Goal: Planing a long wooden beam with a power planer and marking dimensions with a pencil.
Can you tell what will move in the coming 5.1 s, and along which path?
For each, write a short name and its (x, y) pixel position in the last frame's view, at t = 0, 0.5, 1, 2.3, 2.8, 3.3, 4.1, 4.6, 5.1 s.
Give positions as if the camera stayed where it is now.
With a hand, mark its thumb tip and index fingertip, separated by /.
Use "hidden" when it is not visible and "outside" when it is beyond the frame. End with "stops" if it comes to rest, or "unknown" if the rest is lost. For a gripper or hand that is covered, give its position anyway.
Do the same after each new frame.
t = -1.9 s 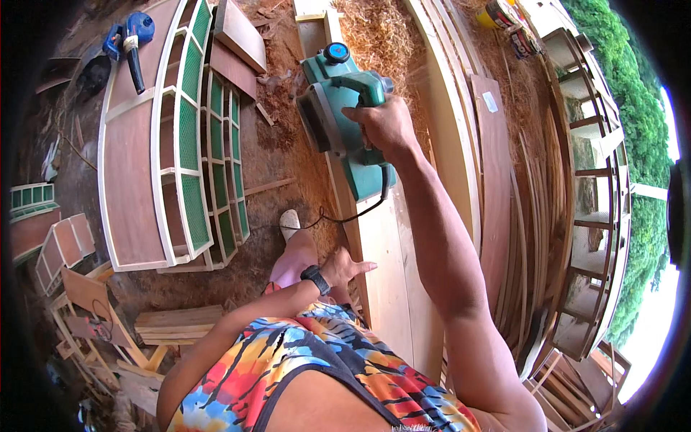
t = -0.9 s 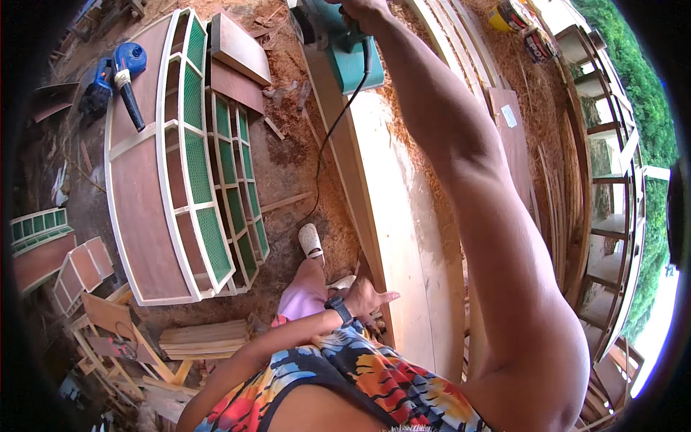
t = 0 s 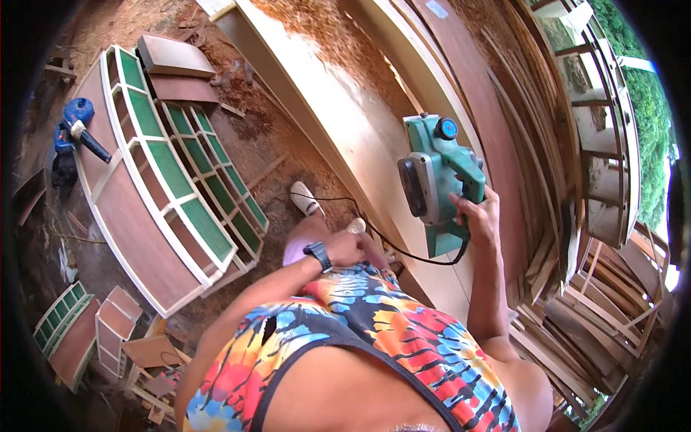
green electric power planer: (441, 184) (461, 249) (444, 198) (472, 244) (483, 244) stops
long pale wooden beam: (302, 124) (302, 124) (335, 155) (375, 227) (407, 253) (401, 258) (393, 247) (383, 238) (394, 255)
reddish-brown plywood strip: (486, 119) (486, 119) (486, 119) (486, 119) (475, 137) (485, 127) (427, 139) (405, 136) (387, 154)
left hand: (365, 254)/(358, 246) (413, 258)/(393, 263) (403, 251)/(394, 251) (370, 282)/(380, 268) (416, 293)/(408, 288) (419, 291)/(410, 281) (418, 279)/(415, 269) (414, 274)/(408, 262) (422, 283)/(418, 269)
right hand: (454, 196)/(457, 189) (468, 263)/(470, 252) (447, 199)/(450, 192) (470, 259)/(472, 241) (508, 235)/(529, 210) (513, 240)/(521, 223) (501, 260)/(512, 217) (473, 238)/(473, 191) (458, 251)/(458, 206)

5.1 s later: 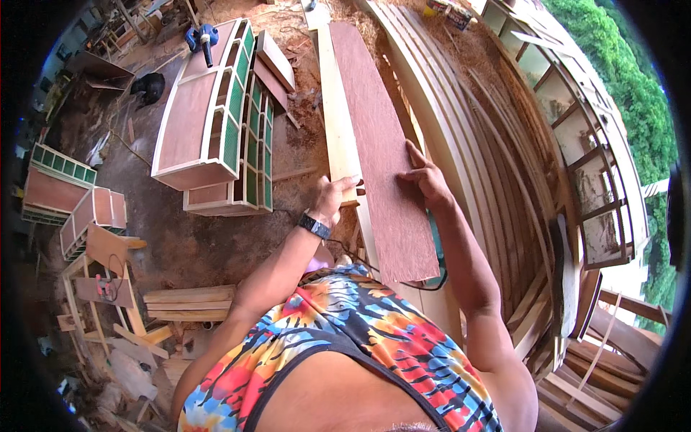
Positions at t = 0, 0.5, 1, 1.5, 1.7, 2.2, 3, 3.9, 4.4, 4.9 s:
long pale wooden beam: (338, 117) (337, 124) (339, 121) (339, 118) (339, 117) (339, 116) (344, 95) (341, 94) (335, 99) (350, 103)
reddish-brown plywood strip: (380, 151) (371, 166) (368, 171) (367, 166) (367, 165) (392, 149) (432, 95) (418, 89) (422, 92) (412, 96)
left hand: (357, 179)/(359, 173) (345, 176)/(348, 173) (343, 174)/(344, 172) (340, 175)/(343, 175) (346, 176)/(347, 175) (369, 172)/(377, 172) (406, 135)/(410, 135) (397, 131)/(405, 131) (404, 141)/(400, 128) (394, 131)/(402, 126)
right hand: (402, 176)/(409, 142) (390, 178)/(398, 147) (388, 178)/(394, 148) (385, 181)/(392, 151) (384, 182)/(391, 152) (405, 164)/(409, 120) (435, 100)/(424, 56) (420, 93)/(405, 52) (420, 91)/(407, 54) (408, 96)/(380, 64)

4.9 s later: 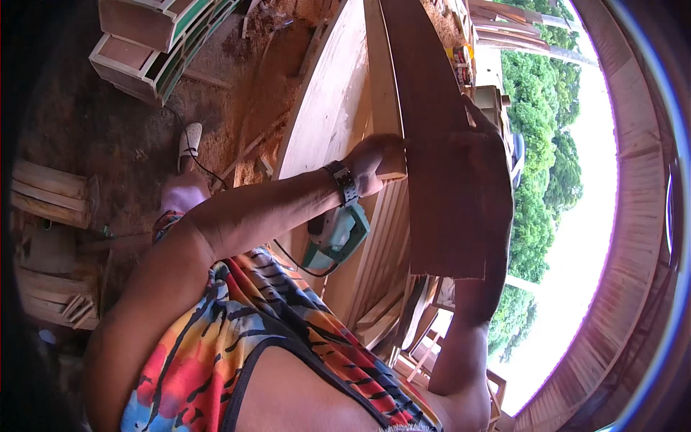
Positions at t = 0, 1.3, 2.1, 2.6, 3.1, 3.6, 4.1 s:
long pale wooden beam: (383, 84) (382, 75) (402, 63) (410, 63) (414, 75) (411, 71) (410, 67)
reddish-brown plywood strip: (437, 130) (434, 125) (471, 116) (479, 117) (486, 132) (483, 127) (479, 123)
left hand: (401, 140)/(406, 139) (411, 159)/(414, 148) (439, 119)/(439, 120) (439, 119)/(447, 120) (439, 117)/(443, 117) stops
right hand: (459, 143)/(451, 96) (452, 144)/(462, 103) (491, 127)/(489, 89) (512, 175)/(516, 129) (511, 251)/(523, 205) (504, 219)/(513, 175) (494, 130)/(491, 94)

